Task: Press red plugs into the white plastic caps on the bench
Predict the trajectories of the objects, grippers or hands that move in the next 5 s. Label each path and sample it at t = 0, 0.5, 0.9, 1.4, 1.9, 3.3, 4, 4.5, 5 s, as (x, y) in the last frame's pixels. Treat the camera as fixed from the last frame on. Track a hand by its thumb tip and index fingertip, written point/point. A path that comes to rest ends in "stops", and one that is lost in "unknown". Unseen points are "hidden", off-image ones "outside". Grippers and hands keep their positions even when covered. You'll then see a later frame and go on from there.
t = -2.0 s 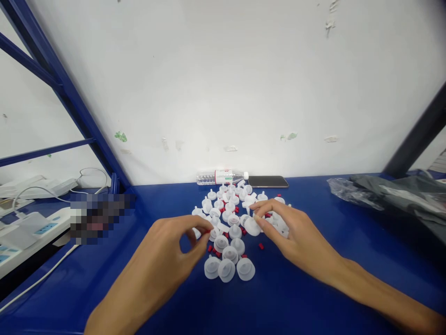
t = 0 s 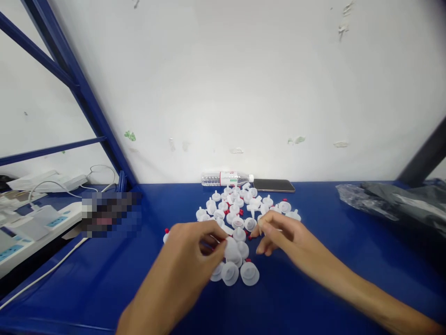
white plastic cap: (232, 249) hidden hidden hidden hidden hidden hidden (170, 245) (170, 245)
white plastic cap: hidden hidden (263, 229) (262, 224) (257, 232) hidden (181, 253) hidden hidden
right hand: (258, 220)/(258, 235) (265, 215)/(270, 237) (262, 231)/(259, 219) (259, 231)/(260, 221) (254, 242)/(253, 226) (264, 228)/(256, 222) (261, 237)/(253, 232) (259, 234)/(253, 228) (260, 238)/(252, 226)

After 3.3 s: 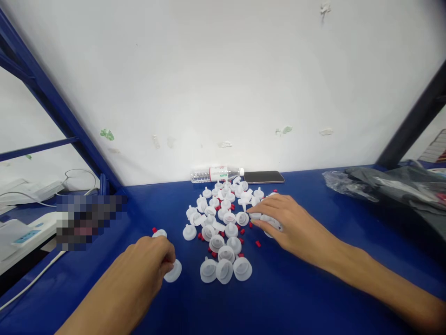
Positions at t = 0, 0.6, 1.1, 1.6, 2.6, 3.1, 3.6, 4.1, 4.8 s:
white plastic cap: hidden (249, 222) (250, 223) (247, 225) (249, 232) (205, 244) (176, 269) (172, 256) hidden
small red plug: hidden hidden hidden hidden (239, 224) (203, 228) hidden hidden hidden
white plastic cap: hidden hidden hidden hidden hidden (235, 229) (235, 229) (235, 229) (246, 232)
right hand: (256, 222)/(248, 216) (253, 231)/(245, 227) (251, 229)/(244, 223) (251, 233)/(243, 221) (253, 245)/(251, 223) (259, 218)/(253, 209) (259, 222)/(250, 223) (255, 246)/(228, 235) (250, 241)/(242, 229)

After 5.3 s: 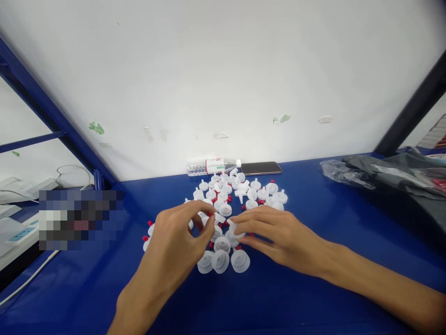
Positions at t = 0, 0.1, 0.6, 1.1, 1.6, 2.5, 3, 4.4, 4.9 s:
white plastic cap: hidden hidden hidden hidden (171, 246) (167, 227) hidden (166, 228) (166, 228)
white plastic cap: (237, 230) (237, 232) (237, 233) (230, 238) (169, 267) (158, 240) hidden (155, 242) (155, 242)
small red plug: (211, 226) (214, 225) (234, 221) (224, 220) (191, 226) (150, 234) hidden (150, 235) (150, 235)
white plastic cap: (186, 225) (186, 225) (186, 225) (186, 225) (186, 225) (186, 225) (187, 224) (218, 230) (233, 237)
small red plug: hidden hidden hidden hidden (251, 235) (251, 235) (251, 235) (241, 229) (248, 228)
left hand: (212, 216)/(216, 214) (222, 214)/(225, 213) (235, 218)/(232, 225) (226, 223)/(227, 227) (165, 256)/(164, 270) (168, 224)/(168, 216) (182, 221)/(185, 216) (217, 235)/(227, 218) (232, 242)/(239, 230)
right hand: (243, 241)/(235, 238) (242, 243)/(234, 239) (245, 243)/(239, 239) (243, 249)/(242, 240) (257, 221)/(245, 221) (258, 221)/(256, 212) (254, 230)/(251, 223) (245, 231)/(246, 230) (250, 241)/(252, 226)

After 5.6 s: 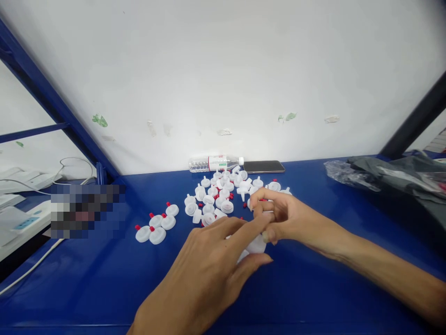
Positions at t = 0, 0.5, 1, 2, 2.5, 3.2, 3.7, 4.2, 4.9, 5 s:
white plastic cap: (256, 244) (139, 191) (133, 222) (137, 222) stops
small red plug: (177, 196) (138, 180) (135, 193) (131, 216) stops
white plastic cap: (197, 216) (197, 216) (197, 216) (197, 216) (190, 210) (240, 224) (246, 221) (239, 247) (243, 227) (243, 226)
white cap with red plug: (241, 258) (241, 258) (241, 258) (241, 258) (245, 240) hidden hidden (294, 222) stops
left hand: (264, 257)/(278, 214) (146, 192)/(143, 178) (142, 226)/(139, 218) (195, 227)/(203, 211) (189, 217)/(188, 210) (250, 230)/(236, 229) (206, 240)/(205, 247) (210, 227)/(213, 231) (237, 216)/(235, 219) (237, 217)/(237, 219)
right hand: (257, 238)/(252, 213) (252, 215)/(250, 205) (252, 200)/(250, 211) (244, 220)/(244, 221) (246, 245)/(237, 237) (238, 249)/(235, 219) (244, 232)/(239, 214) (241, 262)/(228, 242) (243, 240)/(242, 215) (244, 239)/(242, 215)

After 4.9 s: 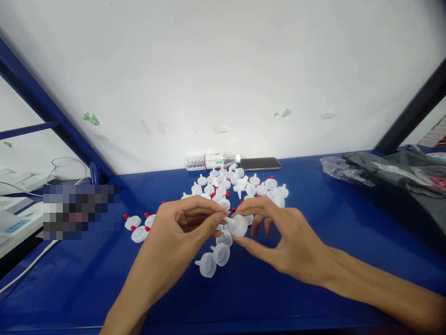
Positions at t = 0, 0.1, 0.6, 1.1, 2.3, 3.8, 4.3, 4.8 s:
white plastic cap: (238, 225) (238, 224) (238, 229) (189, 244) hidden (180, 240) stops
small red plug: (224, 218) (224, 218) hidden hidden hidden (175, 232) stops
white plastic cap: (224, 239) (224, 239) (224, 239) (224, 239) (237, 242) (180, 221) (183, 223) hidden
white plastic cap: (222, 254) (222, 254) (222, 254) (222, 254) (222, 254) (233, 252) stops
left hand: (231, 214)/(230, 217) (231, 215)/(231, 217) (234, 222)/(235, 219) (192, 236)/(189, 243) (211, 243)/(220, 243) (172, 216)/(174, 224) (178, 217)/(185, 216) (197, 222)/(199, 219)
right hand: (238, 238)/(237, 213) (239, 237)/(237, 213) (237, 246)/(236, 214) (241, 242)/(219, 233) (247, 239)/(231, 241) (236, 265)/(228, 244) (236, 263)/(227, 249) (237, 258)/(230, 247)

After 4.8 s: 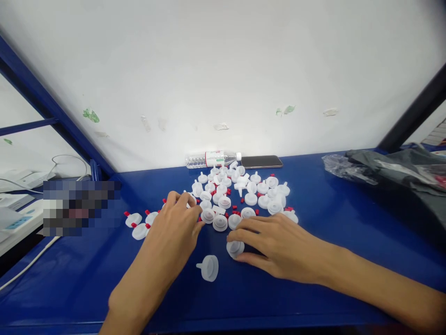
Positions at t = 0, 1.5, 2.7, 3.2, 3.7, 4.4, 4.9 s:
white plastic cap: (235, 247) (235, 246) (244, 219) (205, 221) (168, 261) (169, 254) hidden
small red plug: hidden (181, 257) (230, 213) (195, 214) hidden hidden hidden
white plastic cap: (209, 268) (209, 268) (209, 268) (209, 268) (218, 261) (280, 202) hidden
left hand: (198, 219)/(199, 216) (173, 255)/(178, 260) (232, 212)/(235, 209) (195, 217)/(191, 214) (162, 254)/(163, 265) (171, 239)/(168, 240) (214, 259)/(217, 249)
right hand: (238, 255)/(231, 244) (239, 255)/(232, 243) (247, 229)/(248, 228) (243, 248)/(240, 233) (230, 295)/(211, 274) (265, 193)/(256, 191) (262, 192)/(272, 205)

